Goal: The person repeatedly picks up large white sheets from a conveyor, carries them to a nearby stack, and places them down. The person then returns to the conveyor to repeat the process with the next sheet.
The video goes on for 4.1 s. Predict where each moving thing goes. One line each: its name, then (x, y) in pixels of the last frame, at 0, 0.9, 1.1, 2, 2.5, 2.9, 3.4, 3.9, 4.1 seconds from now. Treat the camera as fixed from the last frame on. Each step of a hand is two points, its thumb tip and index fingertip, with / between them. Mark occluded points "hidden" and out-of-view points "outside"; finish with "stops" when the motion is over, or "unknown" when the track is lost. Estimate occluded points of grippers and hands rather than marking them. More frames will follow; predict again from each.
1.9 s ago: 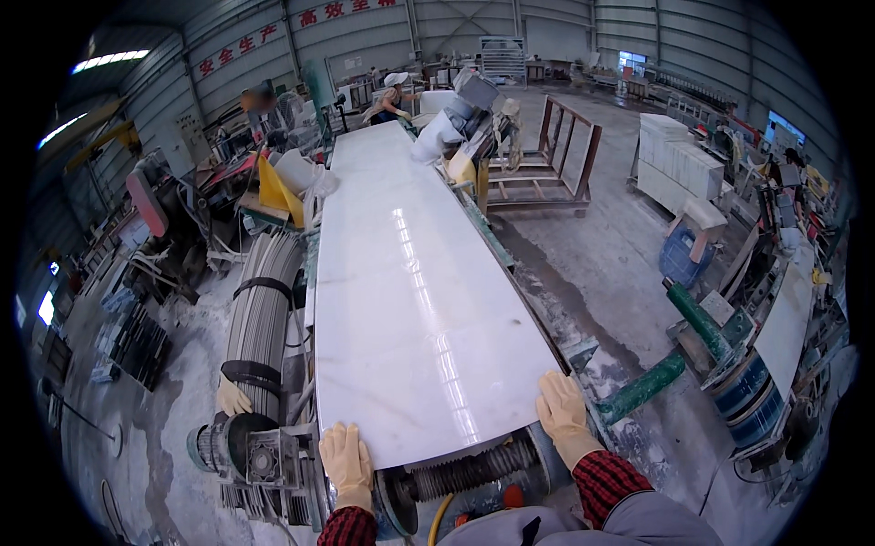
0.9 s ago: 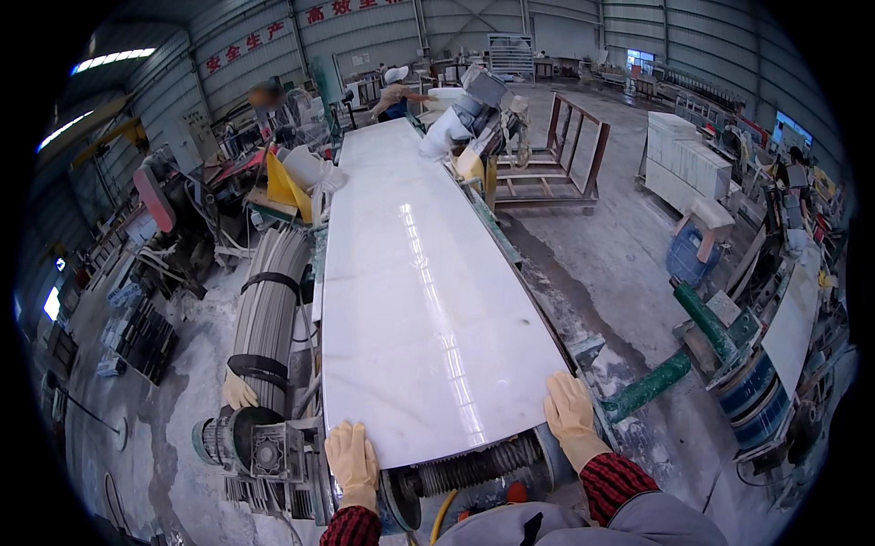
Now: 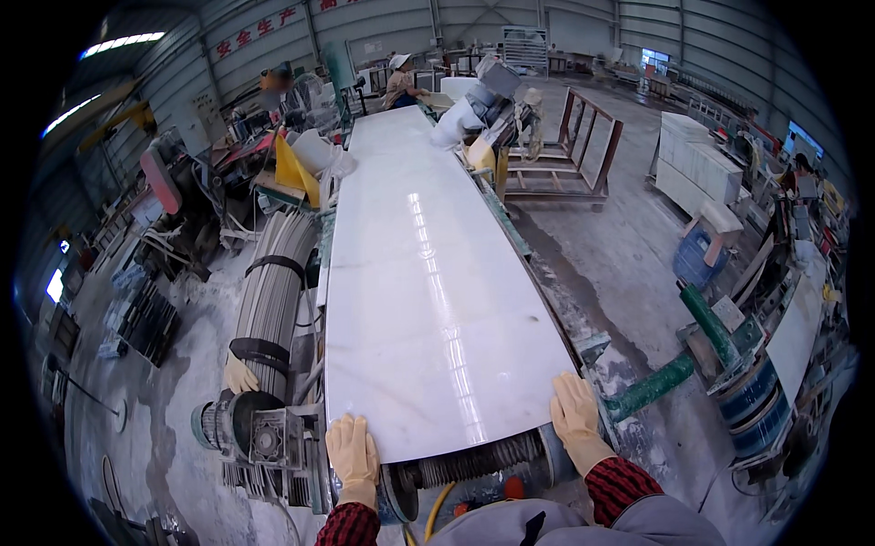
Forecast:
white marble slab with a dark spot: (446, 374) (446, 376) (446, 378) (447, 381) (449, 384) (448, 387) stops
left hand: (367, 436)/(362, 421) (367, 441)/(363, 427) (368, 442)/(363, 428) (367, 446)/(363, 434) (367, 448)/(364, 436) (366, 449)/(364, 437) (367, 451)/(365, 441) stops
right hand: (555, 397)/(557, 383) (558, 403)/(560, 388) (559, 403)/(560, 390) (560, 407)/(561, 394) (561, 409)/(563, 396) (562, 411)/(563, 397) stops

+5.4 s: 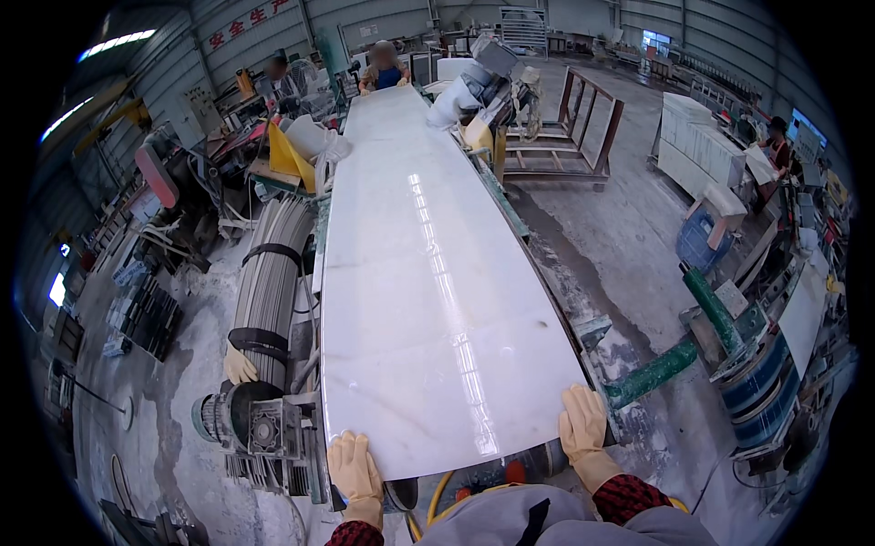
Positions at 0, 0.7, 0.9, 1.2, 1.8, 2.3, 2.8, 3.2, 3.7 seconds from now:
white marble slab with a dark spot: (448, 385) (458, 382) (455, 381) (453, 383) (471, 445) (475, 440) (598, 406) (730, 382) (715, 424)
left hand: (368, 450)/(364, 440) (363, 461)/(361, 441) (356, 438)/(358, 418) (357, 426)/(359, 408) (377, 461)/(380, 440) (419, 400)/(400, 390) (471, 396)/(444, 387) (667, 355)/(647, 375) (692, 385)/(673, 401)
right hand: (565, 411)/(567, 396) (586, 442)/(596, 421) (533, 471)/(533, 463) (492, 432)/(487, 433) (510, 490)/(496, 492) (498, 487)/(486, 483) (587, 474)/(576, 471) (758, 416)/(753, 408) (730, 449)/(734, 439)

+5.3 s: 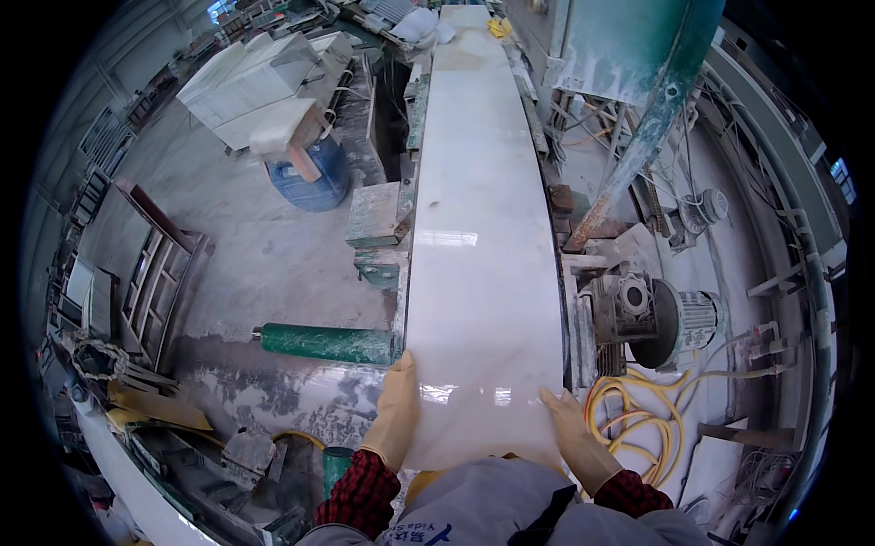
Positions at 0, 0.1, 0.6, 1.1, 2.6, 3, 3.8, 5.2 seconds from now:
white marble slab with a dark spot: (485, 334) (485, 331) (482, 326) (472, 308) (482, 354) (453, 342) stops
white marble slab: (167, 520) (167, 520) (167, 520) (167, 520) (167, 520) (167, 520) (167, 520) outside
left hand: (403, 348)/(412, 358) (402, 348)/(411, 358) (444, 342)/(441, 313) (458, 332)/(460, 307) (378, 477)/(365, 465) outside outside outside
right hand: (540, 389)/(536, 389) (540, 388)/(534, 387) (532, 365)/(535, 340) (507, 351)/(509, 317) (501, 401)/(486, 385) (553, 373)/(539, 359) outside outside

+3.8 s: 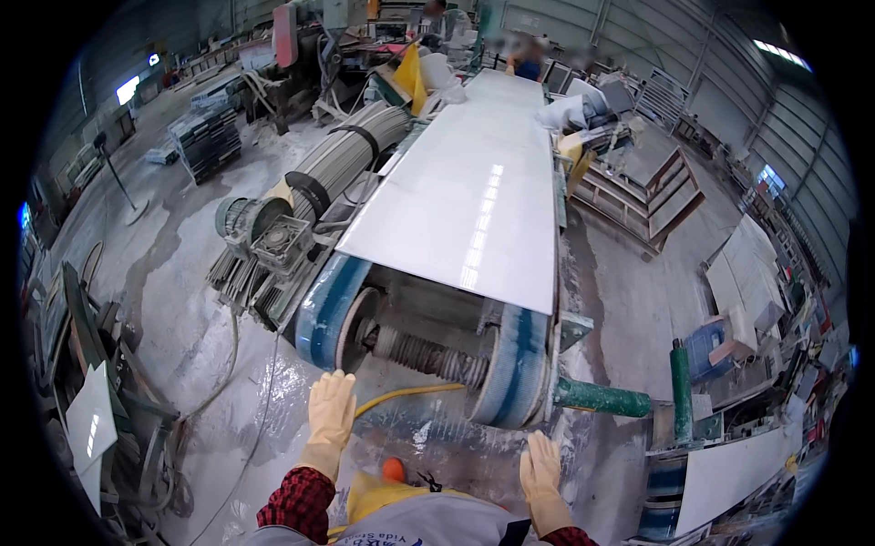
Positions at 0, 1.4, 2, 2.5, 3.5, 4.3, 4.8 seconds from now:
white marble slab: (458, 246) (455, 253) (451, 256) (450, 256) stops
left hand: (354, 398)/(353, 378) (362, 281)/(361, 254) (364, 270)/(368, 253) (364, 269)/(368, 254) (361, 271)/(366, 257) stops
right hand: (527, 454)/(533, 438) (526, 316)/(531, 303) (532, 314)/(534, 304) (532, 315)/(535, 303) (533, 318)/(535, 307) stops

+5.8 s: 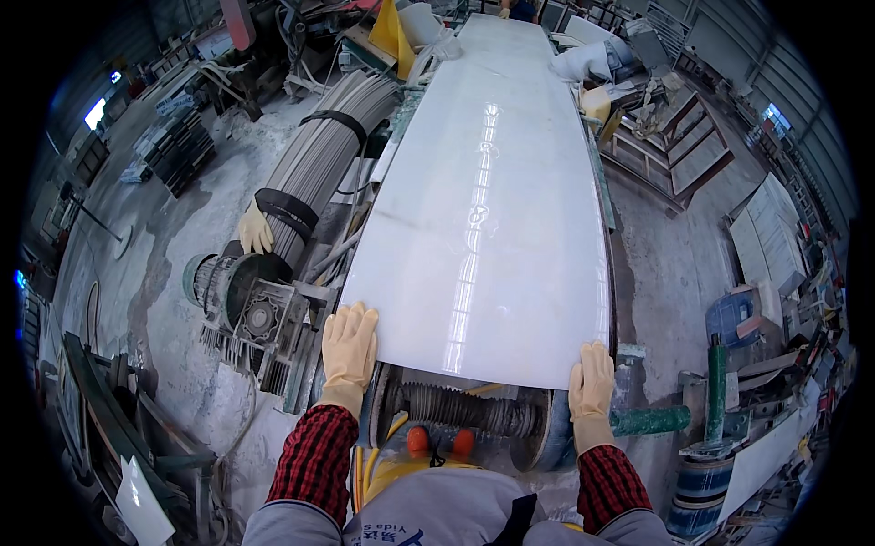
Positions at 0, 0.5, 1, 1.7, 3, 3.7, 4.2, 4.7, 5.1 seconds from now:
white marble slab: (477, 298) (476, 300) (476, 302) (475, 306) (476, 311) (468, 317) (476, 313) stops
left hand: (371, 331)/(372, 316) (371, 334)/(372, 317) (370, 336)/(372, 321) (369, 340)/(370, 326) (367, 345)/(369, 323) (355, 347)/(355, 319) (366, 340)/(365, 313) (372, 337)/(379, 311) (378, 324)/(385, 301)
right hand: (581, 364)/(584, 349) (581, 367)/(585, 352) (581, 369)/(585, 354) (579, 373)/(583, 358) (567, 367)/(578, 344) (564, 310)/(575, 290) (568, 389)/(583, 371) (548, 419)/(570, 403) (497, 417)/(502, 411)

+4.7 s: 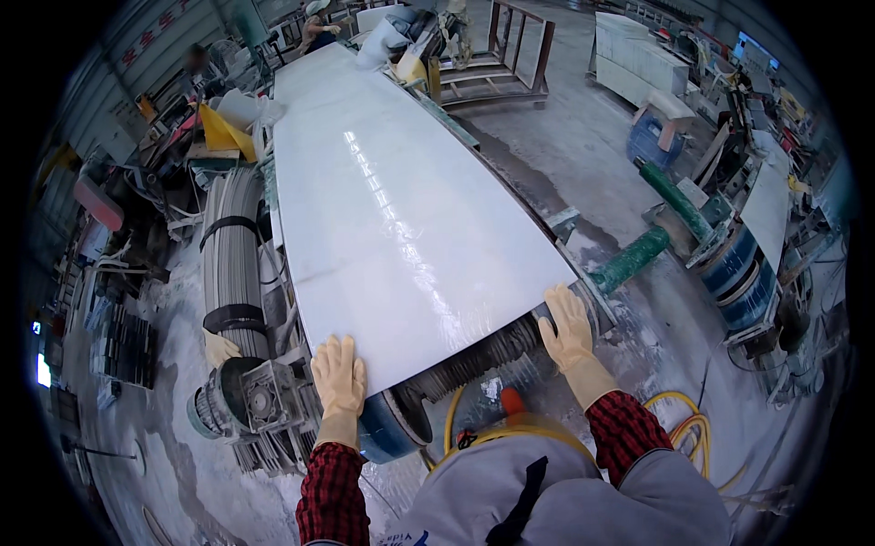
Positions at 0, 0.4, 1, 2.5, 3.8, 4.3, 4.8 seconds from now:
white marble slab: (421, 283) (423, 286) (430, 303) (468, 343) (482, 328) (672, 246) (712, 309)
left hand: (358, 363)/(348, 339) (355, 349)/(346, 327) (374, 392)/(367, 374) (392, 303)/(394, 294) (385, 365)/(371, 363) (594, 242)/(577, 263) (674, 269)/(653, 283)
right hand: (543, 319)/(548, 293) (500, 349)/(504, 343) (477, 330)/(465, 336) (497, 389)/(485, 397) (504, 404)/(486, 400) (699, 292)/(690, 284) (742, 317)/(735, 312)

